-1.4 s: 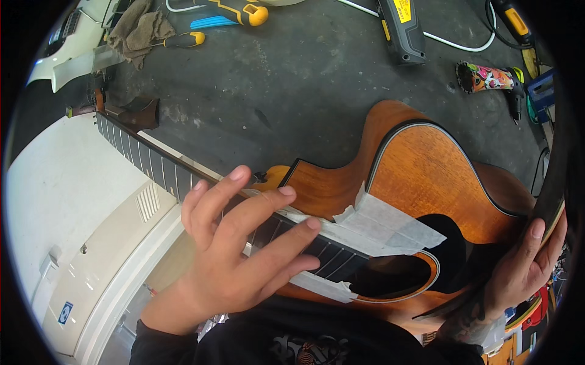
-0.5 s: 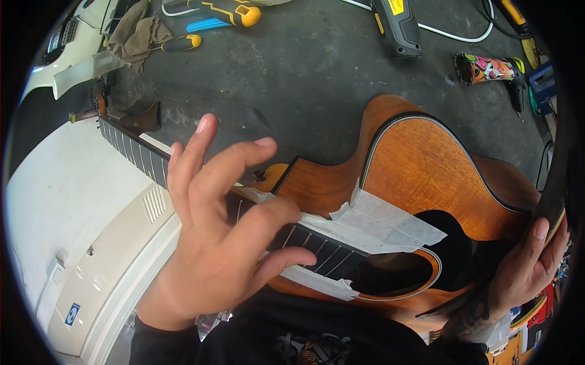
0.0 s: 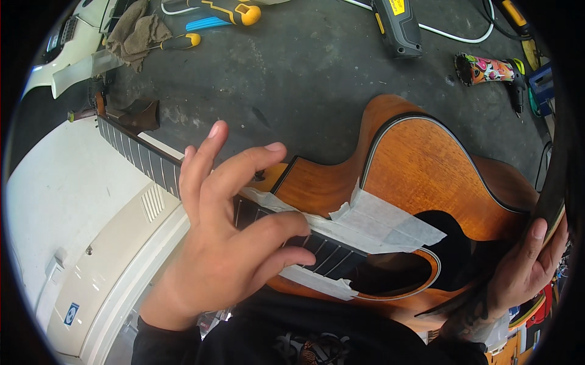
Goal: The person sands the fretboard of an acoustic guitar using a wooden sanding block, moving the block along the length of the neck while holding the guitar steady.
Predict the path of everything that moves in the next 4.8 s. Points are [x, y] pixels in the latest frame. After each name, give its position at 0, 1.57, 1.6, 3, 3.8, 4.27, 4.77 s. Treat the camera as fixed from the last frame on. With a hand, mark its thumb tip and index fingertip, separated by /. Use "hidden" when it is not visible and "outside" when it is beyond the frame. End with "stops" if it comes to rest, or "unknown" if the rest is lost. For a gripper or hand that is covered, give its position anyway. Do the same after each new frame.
wooden sanding block: [554, 192] [552, 193] [552, 193] [556, 175] [558, 177] [560, 181] [553, 148]
left hand: [302, 265]/[281, 234] [303, 262]/[310, 238] [303, 261]/[310, 239] [320, 248]/[346, 223] [301, 233]/[328, 227] [296, 237]/[351, 231] [254, 249]/[263, 183]
right hand: [546, 224]/[558, 195] [543, 224]/[556, 195] [543, 224]/[556, 195] [549, 198]/[565, 167] [550, 197]/[563, 166] [553, 199]/[566, 164] [547, 199]/[562, 165]

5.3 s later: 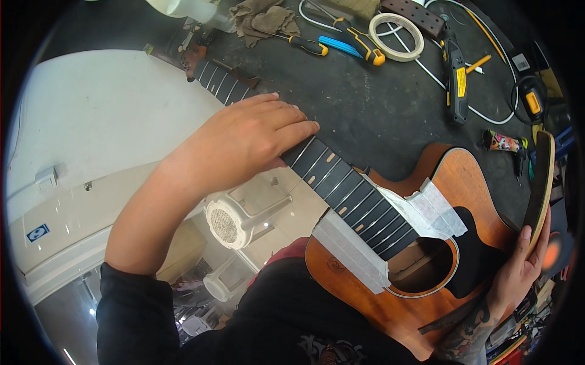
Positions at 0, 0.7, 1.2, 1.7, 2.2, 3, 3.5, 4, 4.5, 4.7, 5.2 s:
acoustic guitar: [352, 196] [352, 196] [352, 196] [352, 196] [349, 188] [347, 185] [335, 183] [332, 182] [326, 182] [322, 180] [310, 180]
wooden sanding block: [540, 192] [539, 191] [527, 192] [359, 117] [342, 123] [300, 81] [328, 104] [339, 110] [268, 68] [342, 114] [287, 80]
left hand: [276, 161]/[317, 125] [215, 100]/[235, 74] [198, 85]/[204, 53] [228, 112]/[245, 113] [231, 92]/[256, 95] stops
right hand: [533, 227]/[546, 206] [531, 227]/[545, 207] [515, 231]/[537, 203] [370, 151]/[381, 114] [354, 158]/[362, 113] [307, 108]/[318, 71] [334, 131]/[342, 91] [344, 136]/[354, 97] [280, 87]/[287, 59] [348, 140]/[355, 101] [296, 99]/[305, 68]

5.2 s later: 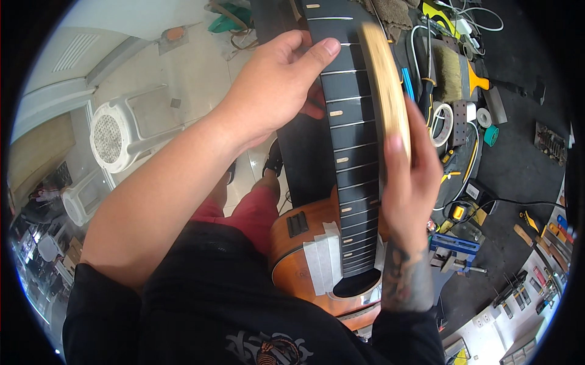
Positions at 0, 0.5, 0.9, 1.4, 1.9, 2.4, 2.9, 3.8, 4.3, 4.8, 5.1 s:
acoustic guitar: [358, 217] [361, 220] [357, 219] [360, 222] [357, 222] [360, 223] [371, 206] [364, 178] [364, 128] [366, 138] [367, 146]
wooden sanding block: [388, 96] [385, 52] [396, 173] [389, 42] [397, 112] [393, 157] [378, 101] [384, 82] [371, 33] [373, 36] outside
left hand: [343, 39]/[339, 55] [342, 41]/[338, 54] [345, 41]/[343, 52] [350, 44]/[346, 54] [347, 40]/[344, 51] [342, 47]/[340, 59] [335, 52]/[332, 63] [295, 33]/[284, 34] outside stops
right hand: [393, 134]/[405, 103] [390, 90]/[399, 66] [393, 208]/[407, 174] [396, 74]/[398, 54] [395, 144]/[409, 113] [390, 189]/[407, 155] [378, 141]/[394, 110] [386, 111]/[400, 85] [376, 62]/[390, 42] [373, 57]/[387, 38] [365, 24]/[378, 13]

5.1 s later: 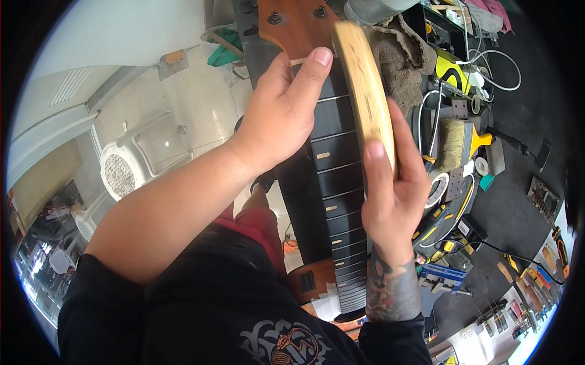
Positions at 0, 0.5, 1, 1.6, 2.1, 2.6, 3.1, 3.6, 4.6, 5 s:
wooden sanding block: [368, 99] [373, 129] [379, 170] [369, 104] [358, 82] [357, 118] [402, 122] [403, 202] [390, 185] [384, 189]
left hand: [321, 48]/[326, 67] [320, 49]/[324, 67] [327, 51]/[330, 66] [323, 48]/[325, 67] [305, 50]/[319, 67] [296, 50]/[324, 72] [308, 56]/[327, 74] [310, 111]/[333, 60] [308, 104]/[338, 94] [320, 111]/[350, 100]
right hand: [370, 149]/[387, 112] [370, 174]/[388, 137] [375, 200]/[395, 162] [369, 159]/[387, 123] [359, 141]/[376, 103] [358, 171]/[376, 131] [405, 165]/[414, 134] [407, 235]/[407, 210] [404, 229]/[404, 190] [394, 231]/[402, 196]

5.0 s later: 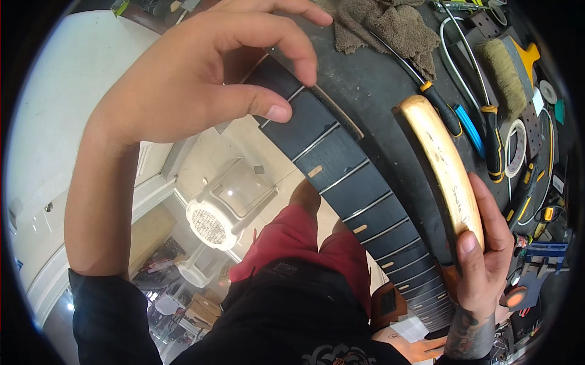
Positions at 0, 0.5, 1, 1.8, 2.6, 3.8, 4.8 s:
acoustic guitar: [413, 285] [413, 285] [413, 285] [413, 285] [413, 285] [398, 294] [379, 297]
wooden sanding block: [442, 175] [439, 183] [449, 183] [460, 192] [462, 199] [403, 120] [384, 88]
left hand: [289, 122]/[316, 90] [273, 107]/[315, 66] [292, 171]/[329, 118] [345, 193]/[399, 175] [358, 224]/[421, 206] [287, 38]/outside [255, 25]/outside
right hand: [464, 234]/[472, 176] [460, 244]/[467, 184] [467, 239]/[474, 185] [472, 247]/[480, 194] [471, 254]/[479, 199] [419, 189]/[429, 125] [418, 156]/[421, 89]

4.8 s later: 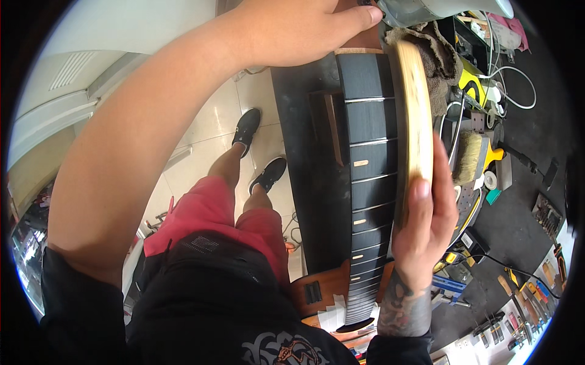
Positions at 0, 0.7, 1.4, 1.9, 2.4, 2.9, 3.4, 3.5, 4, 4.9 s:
acoustic guitar: [366, 283] [368, 287] [369, 288] [369, 288] [369, 289] [369, 290] [367, 290] [368, 290] [367, 291] [360, 295]
wooden sanding block: [414, 126] [417, 152] [409, 115] [406, 158] [408, 147] [408, 122] [409, 141] [407, 204] [407, 212] [394, 242]
left hand: [380, 16]/outside [362, 0]/outside outside unknown
right hand: [424, 184]/[430, 140] [415, 190]/[428, 148] [422, 177]/[424, 127] [412, 207]/[420, 164] [413, 203]/[419, 159] [419, 182]/[425, 139] [412, 201]/[425, 160] [407, 242]/[418, 201] [405, 244]/[418, 203] [394, 278]/[409, 244]

